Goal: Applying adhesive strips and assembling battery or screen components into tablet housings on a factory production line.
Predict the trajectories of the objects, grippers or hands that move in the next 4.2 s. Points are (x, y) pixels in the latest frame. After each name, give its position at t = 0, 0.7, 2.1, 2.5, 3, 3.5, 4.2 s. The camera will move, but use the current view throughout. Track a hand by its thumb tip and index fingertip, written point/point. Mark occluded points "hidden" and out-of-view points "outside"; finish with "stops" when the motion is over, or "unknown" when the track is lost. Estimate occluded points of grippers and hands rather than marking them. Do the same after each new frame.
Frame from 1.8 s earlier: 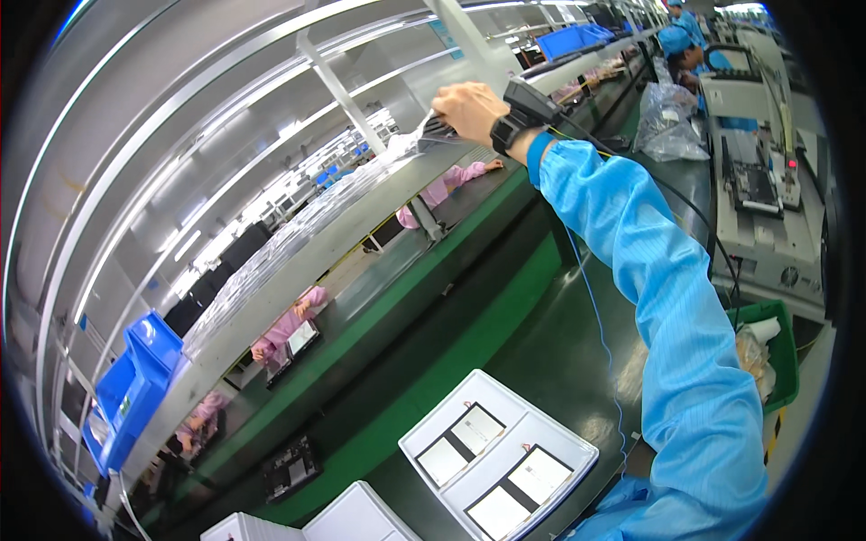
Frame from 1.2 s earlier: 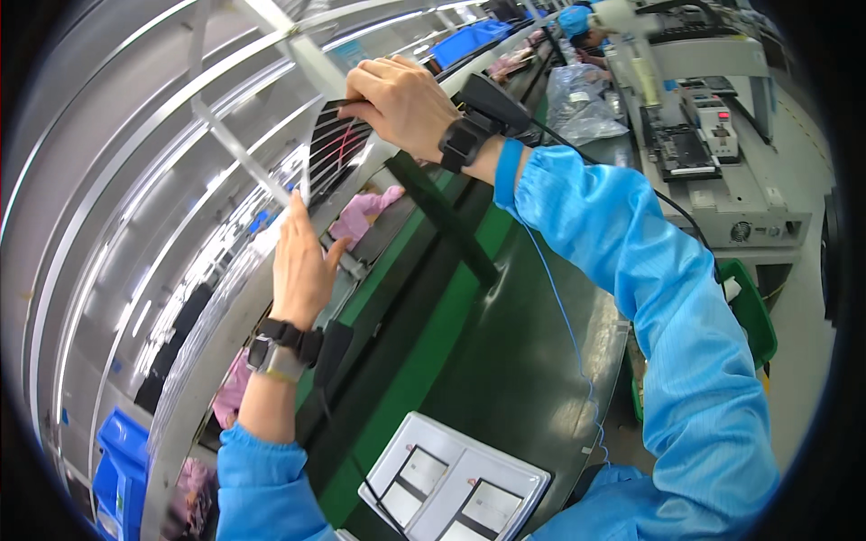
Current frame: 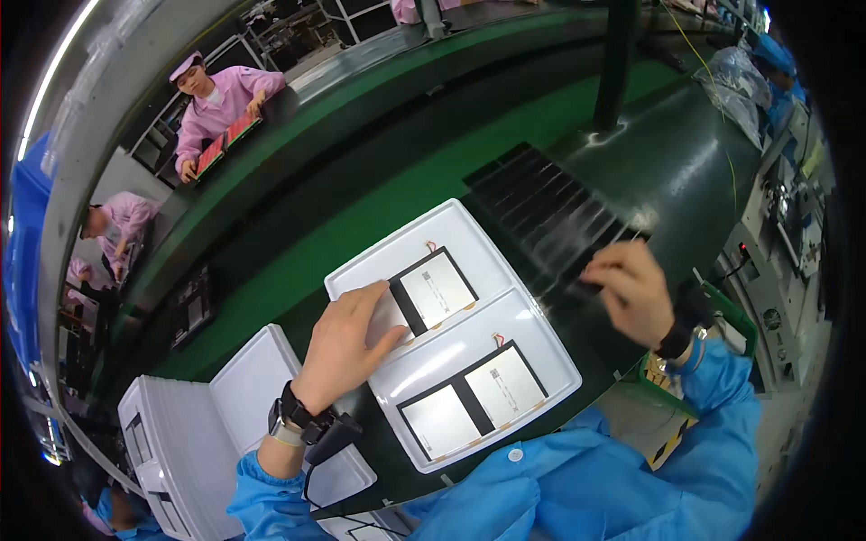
clear sheet of black adhesive strips: (548, 216) (540, 254) (566, 252) (562, 256) (544, 239) (553, 225) (553, 225)
black adhesive strip: hidden hidden hidden (520, 197) (448, 141) (428, 290) (397, 288)
left hand: (396, 331)/(385, 290) (426, 302)/(429, 279) (532, 197)/(529, 184) (519, 187)/(519, 185) (433, 135)/(435, 131) (422, 322)/(406, 244) (387, 304)/(386, 309)
right hand: (611, 287)/(593, 276) (525, 202)/(548, 180) (550, 192)/(543, 183) (544, 192)/(538, 186) (562, 176)/(564, 165) (435, 284)/(422, 267) (412, 265)/(412, 244)

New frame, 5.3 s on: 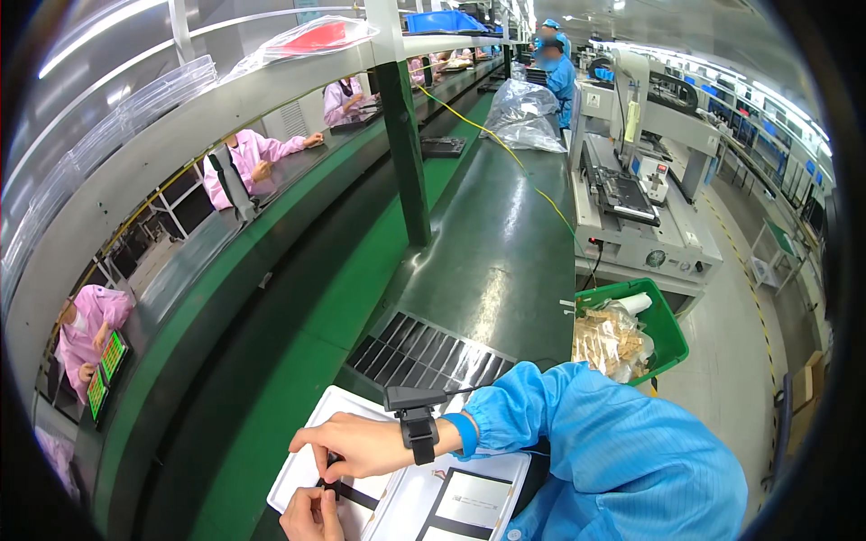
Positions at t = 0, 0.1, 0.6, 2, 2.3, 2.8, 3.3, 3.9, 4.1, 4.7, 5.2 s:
black adhesive strip: (332, 479) (330, 477) (322, 477) (335, 462) (336, 462) (337, 460) (337, 456) stops
left hand: (329, 493)/(329, 497) (328, 490)/(328, 495) (321, 496)/(318, 499) (360, 505)/(336, 484) (360, 505)/(336, 484) (369, 506)/(339, 471) (370, 510)/(342, 475) (369, 508)/(342, 475) (368, 509)/(340, 476) (362, 509)/(338, 474) (343, 504)/(325, 473)
right hand: (331, 476)/(300, 452) (331, 471)/(298, 445) (325, 458)/(296, 434) (343, 448)/(326, 428) (344, 449)/(325, 426) (342, 450)/(323, 424) (346, 443)/(326, 404) (361, 435)/(320, 409) (360, 432)/(316, 410) (388, 462)/(348, 439) (431, 343)/(443, 306)

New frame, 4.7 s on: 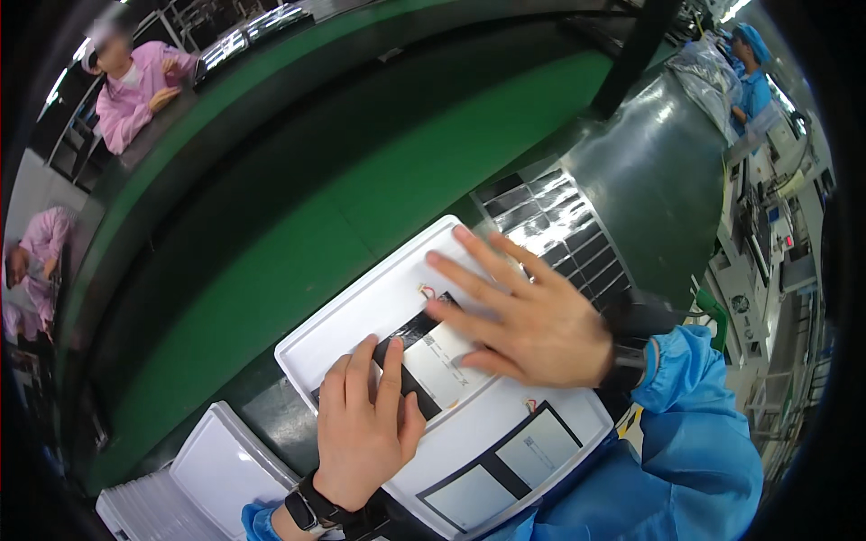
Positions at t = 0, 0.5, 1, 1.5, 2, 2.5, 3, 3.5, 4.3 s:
clear sheet of black adhesive strips: (555, 237) (555, 237) (544, 269) (568, 277) (576, 278) (574, 273) (540, 255) (580, 233) (580, 233)
black adhesive strip: hidden hidden hidden hidden hidden (531, 174) (481, 134) (540, 409) (519, 434)
left hand: (400, 404)/(398, 348) (381, 389)/(380, 340) (520, 199)/(521, 179) (540, 178)/(534, 160) (545, 184)/(538, 171) (529, 169)/(524, 164) (469, 111)/(466, 113) (517, 424)/(516, 323) (471, 477)/(485, 454)
right hand: (477, 361)/(445, 309) (568, 228)/(597, 196) (522, 210)/(545, 182) (546, 177)/(538, 174) (563, 177)/(550, 171) (569, 183)/(556, 173) (568, 168)/(564, 160) (528, 391)/(495, 355) (532, 421)/(531, 379)

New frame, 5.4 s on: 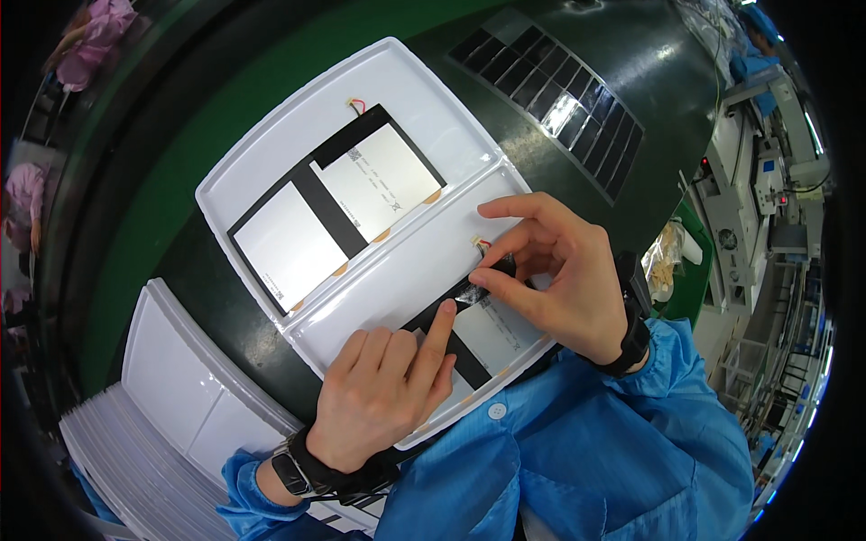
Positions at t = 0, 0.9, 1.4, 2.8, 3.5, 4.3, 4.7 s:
white tray holding two batteries: (386, 246) (386, 246) (386, 246) (399, 231) (150, 468) (129, 465) (131, 480)
left hand: (433, 361)/(450, 309) (430, 368)/(445, 317) (421, 368)/(438, 317) (353, 361)/(308, 327) outside/(139, 530) (147, 534)/(137, 528) (152, 539)/(143, 532)
right hand: (484, 278)/(486, 213) (513, 273)/(515, 205) (532, 277)/(527, 219) (565, 229)/(543, 186) outside/(175, 486) (288, 499)/(211, 400) (484, 66)/(459, 56)

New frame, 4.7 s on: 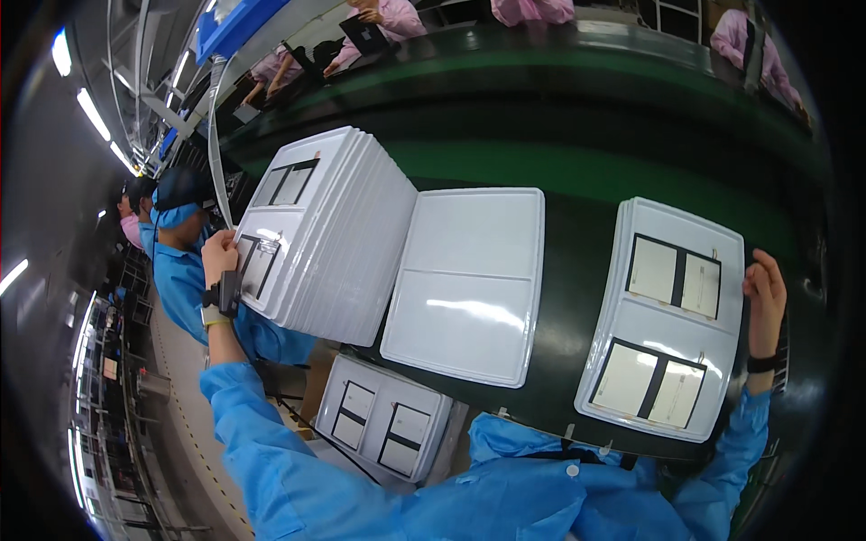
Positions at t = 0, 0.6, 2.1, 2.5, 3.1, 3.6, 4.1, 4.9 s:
white tray holding two batteries: (281, 216) (347, 172) stops
empty white plastic tray: (465, 284) (465, 284) (312, 513) (311, 504) hidden hidden hidden hidden
flat black and silver battery: hidden hidden (492, 244) (492, 244) (492, 244) (492, 244) (492, 244) (669, 205)
left hand: (231, 243)/(234, 233) (364, 222)/(370, 200) (300, 511)/(294, 504) (288, 505)/(279, 490) (654, 241)/(666, 212) (658, 205)/(655, 204) (558, 227)/(559, 203) (672, 204)/(665, 168)

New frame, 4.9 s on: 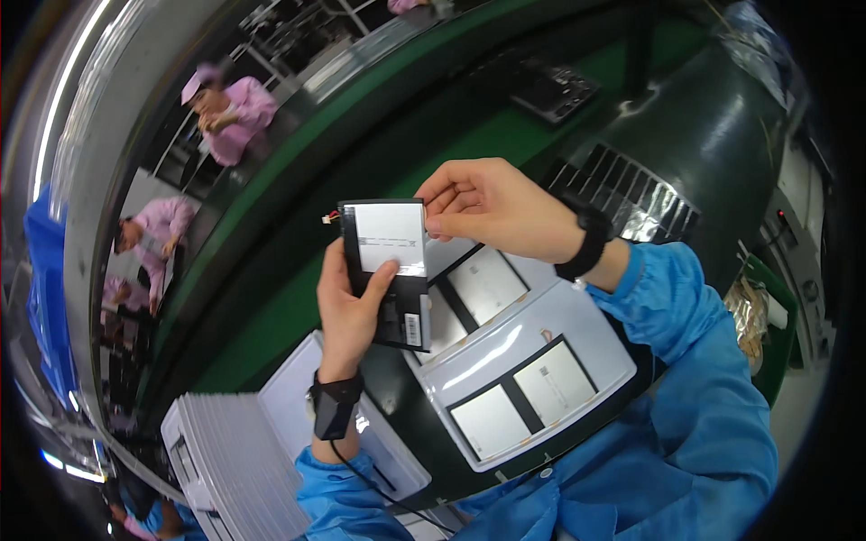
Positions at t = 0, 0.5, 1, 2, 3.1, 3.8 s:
flat black and silver battery: (387, 273) (401, 246) (394, 243) (395, 243) (398, 235) (371, 250)
left hand: (394, 264)/(367, 235) (395, 234)/(386, 219) (399, 234)/(367, 219) (440, 253)/(356, 204) (414, 246)/(346, 207) (364, 269)/(358, 197)
right hand: (430, 226)/(421, 205) (463, 194)/(457, 178) (431, 257)/(425, 226) (426, 238)/(417, 207) (430, 234)/(418, 199) (406, 287)/(390, 241)

